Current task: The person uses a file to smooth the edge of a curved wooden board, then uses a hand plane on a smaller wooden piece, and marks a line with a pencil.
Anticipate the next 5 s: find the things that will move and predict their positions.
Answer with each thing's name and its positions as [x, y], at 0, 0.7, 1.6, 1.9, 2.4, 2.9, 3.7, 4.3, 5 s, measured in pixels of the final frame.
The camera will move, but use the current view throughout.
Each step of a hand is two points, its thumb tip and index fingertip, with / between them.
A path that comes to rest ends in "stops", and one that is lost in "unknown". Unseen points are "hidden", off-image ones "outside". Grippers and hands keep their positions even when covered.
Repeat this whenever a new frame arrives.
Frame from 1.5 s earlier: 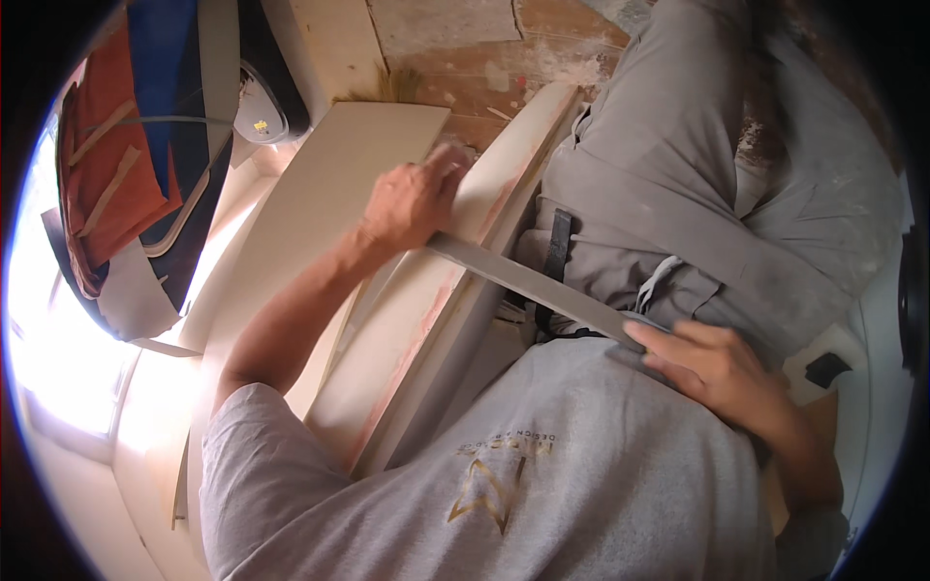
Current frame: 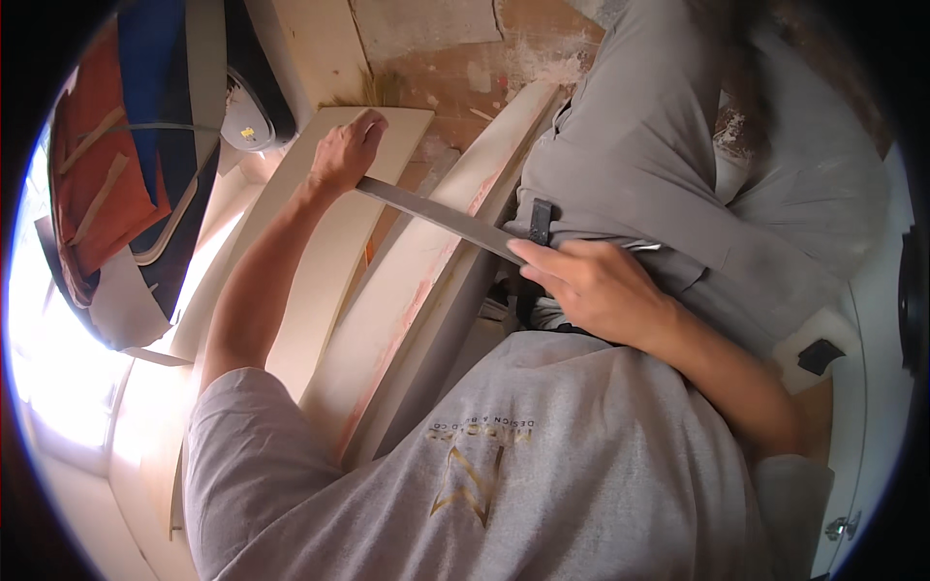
long metal file with black and yellow handle: [468, 227] [477, 225] [497, 235] [565, 294] [521, 254] [471, 215] [496, 229] stops
left hand: [384, 124]/[384, 121] [388, 114]/[389, 111] [411, 123]/[412, 120] [455, 157]/[458, 153] [427, 134]/[428, 131] [397, 120]/[399, 118] [417, 116]/[420, 113] [423, 108]/[425, 102] [413, 104]/[414, 99]
right hand: [532, 274]/[517, 241] [543, 270]/[530, 235] [563, 287]/[555, 258] [648, 351]/[635, 311] [596, 313]/[587, 281] [536, 254]/[525, 225] [564, 286]/[555, 254] [557, 267]/[547, 237] [552, 275]/[542, 249]

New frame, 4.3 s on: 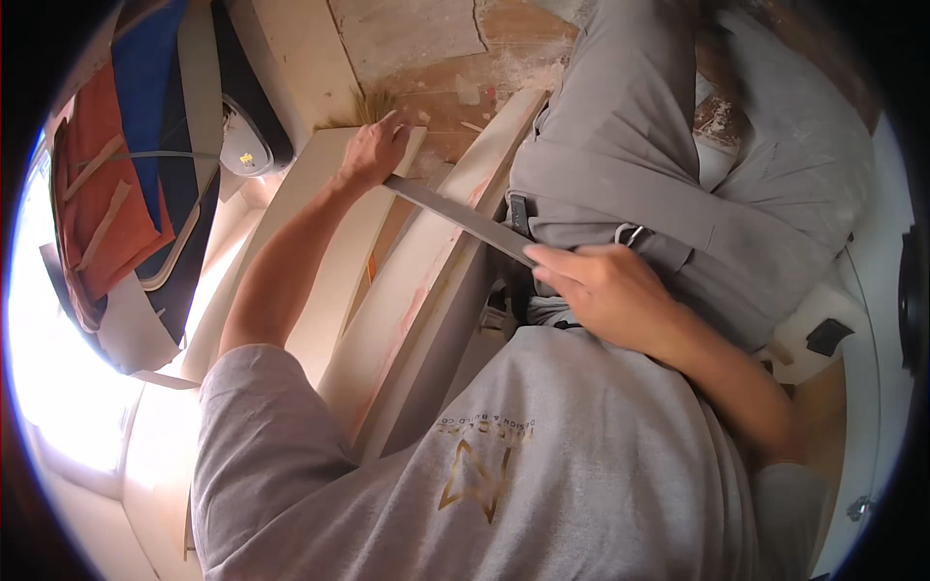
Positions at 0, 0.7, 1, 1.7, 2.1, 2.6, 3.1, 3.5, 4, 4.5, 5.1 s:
long metal file with black and yellow handle: [485, 229] [488, 230] [546, 280] [548, 284] [480, 224] [493, 221] [551, 291] [486, 224] [489, 234] [559, 295] [515, 172]
left hand: [408, 120]/[410, 115] [399, 118]/[400, 113] [433, 149]/[436, 144] [443, 150]/[446, 145] [396, 120]/[398, 111] [404, 115]/[405, 107] [450, 152]/[453, 139] [400, 112]/[400, 104] [399, 107]/[404, 101] [452, 142]/[453, 137] [380, 70]/[379, 74]
right hand: [549, 268]/[537, 240] [544, 277]/[532, 251] [627, 337]/[613, 301] [633, 345]/[617, 306] [541, 261]/[533, 248] [546, 260]/[538, 240] [634, 358]/[624, 324] [553, 276]/[544, 254] [555, 296]/[548, 275] [631, 364]/[625, 331] [549, 244]/[557, 222]

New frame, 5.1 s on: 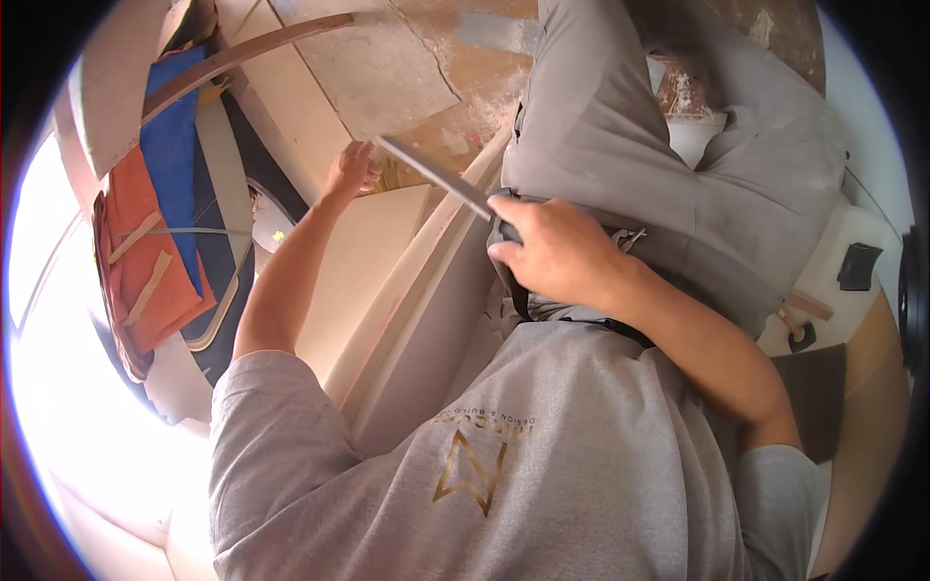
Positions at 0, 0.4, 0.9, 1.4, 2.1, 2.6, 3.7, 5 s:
long metal file with black and yellow handle: [453, 184] [557, 109] [666, 77] [684, 49] [469, 123] [545, 229] [538, 256] [496, 262]
left hand: [368, 139]/[370, 144] [442, 221]/[432, 203] [449, 185]/[447, 180] [523, 169]/[515, 150] [539, 172]/[533, 175] [534, 145]/[534, 149] [436, 189]/[441, 198] [409, 198]/[407, 187]
right hand: [499, 237]/[506, 218] [616, 201]/[606, 139] [715, 205]/[696, 131] [751, 184]/[727, 115] [621, 227]/[572, 131] [645, 313]/[618, 228] [650, 282]/[608, 243] [582, 284]/[541, 252]

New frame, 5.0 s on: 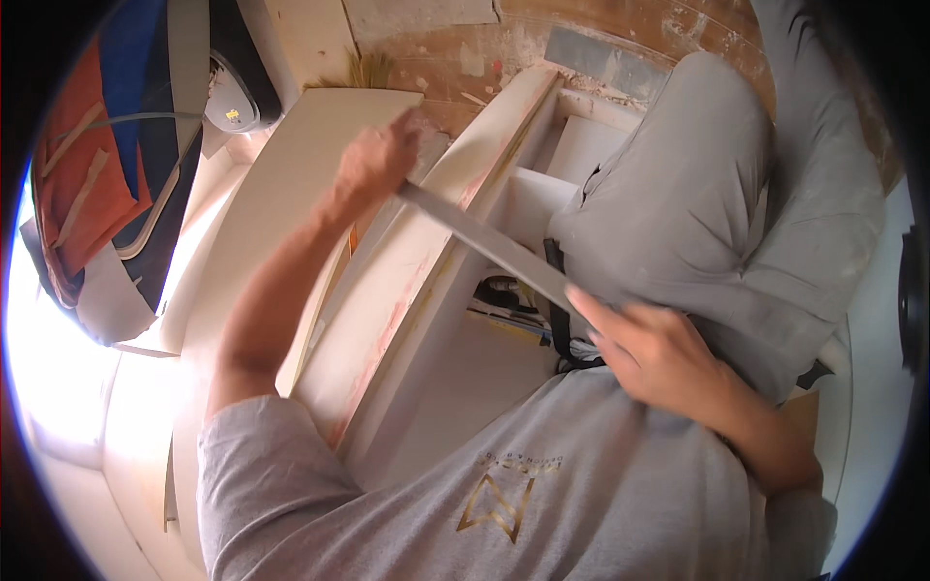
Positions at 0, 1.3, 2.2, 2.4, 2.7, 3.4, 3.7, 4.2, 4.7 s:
long metal file with black and yellow handle: [514, 257] [535, 276] [501, 213] [471, 187] [563, 285] [552, 280] [487, 199] [541, 274] [471, 181]
left hand: [418, 129]/[416, 111] [438, 142]/[439, 119] [430, 90]/[429, 74] [420, 82]/[419, 67] [485, 136]/[488, 105] [475, 137]/[483, 113] [429, 78]/[431, 61] [462, 130]/[466, 106] [427, 83]/[427, 64]
right hand: [606, 332]/[582, 289] [632, 352]/[603, 307] [578, 288]/[551, 229] [543, 258]/[520, 206] [632, 379]/[625, 325] [623, 368]/[616, 313] [547, 273]/[534, 224] [626, 366]/[605, 310] [535, 242]/[520, 203]

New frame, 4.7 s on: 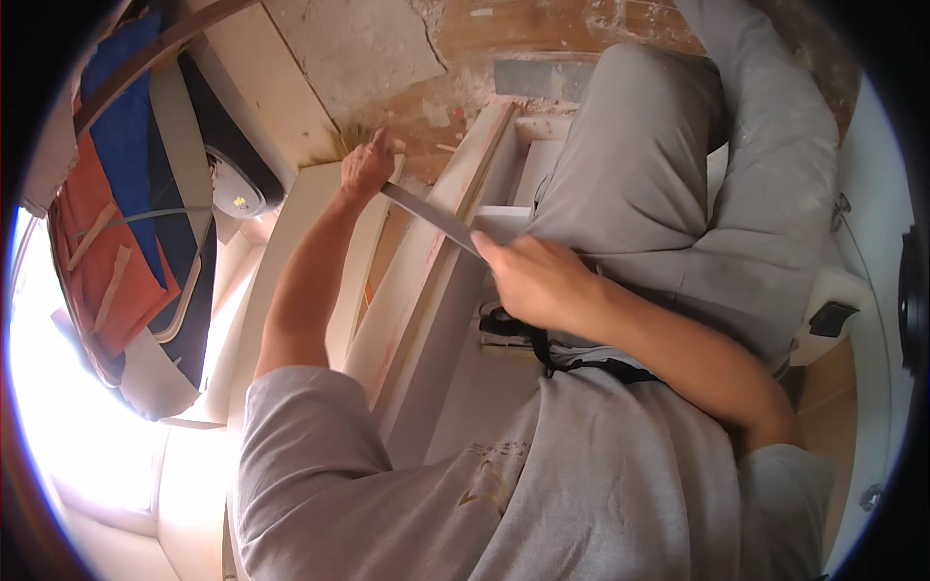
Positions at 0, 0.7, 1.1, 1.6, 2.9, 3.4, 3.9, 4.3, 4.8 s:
long metal file with black and yellow handle: [448, 224] [439, 219] [525, 285] [509, 265] [445, 215] [483, 251] [521, 303] [437, 209] [498, 252]
left hand: [392, 141]/[389, 123] [387, 140]/[380, 126] [444, 168]/[439, 148] [432, 154]/[429, 137] [386, 150]/[378, 139] [397, 157]/[394, 147] [426, 186]/[423, 167] [384, 142]/[378, 138] [414, 147]/[411, 139]
right hand: [508, 267]/[488, 235] [499, 259]/[478, 227] [615, 362]/[579, 310] [584, 334]/[557, 284] [518, 260]/[493, 234] [569, 308]/[534, 269] [622, 367]/[586, 322] [488, 238]/[475, 217] [583, 314]/[549, 269]

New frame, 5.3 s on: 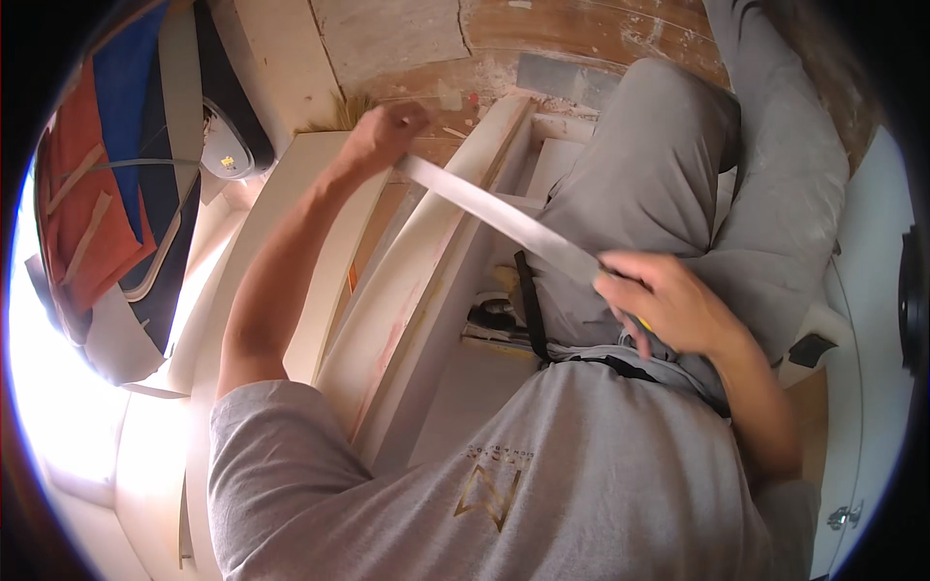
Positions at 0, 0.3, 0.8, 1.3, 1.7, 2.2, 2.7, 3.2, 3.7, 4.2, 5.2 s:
long metal file with black and yellow handle: [529, 232] [544, 285] [506, 227] [481, 217] [537, 292] [479, 231] [453, 237] [543, 290] [460, 243] [439, 239] [472, 243]
left hand: [428, 113]/[427, 113] [460, 171]/[461, 139] [444, 128]/[444, 116] [423, 126]/[422, 111] [445, 175]/[446, 156] [401, 135]/[397, 125] [370, 156]/[368, 145] [443, 191]/[440, 173] [367, 162]/[362, 153] [352, 159]/[350, 155] [379, 150]/[375, 144]
right hand: [602, 295]/[592, 283] [618, 364]/[607, 316] [564, 280]/[555, 249] [533, 262]/[533, 245] [622, 357]/[604, 318] [549, 282]/[534, 247] [522, 276]/[505, 248] [643, 345]/[622, 305] [544, 283]/[528, 259] [516, 273]/[496, 246] [549, 287]/[531, 253]

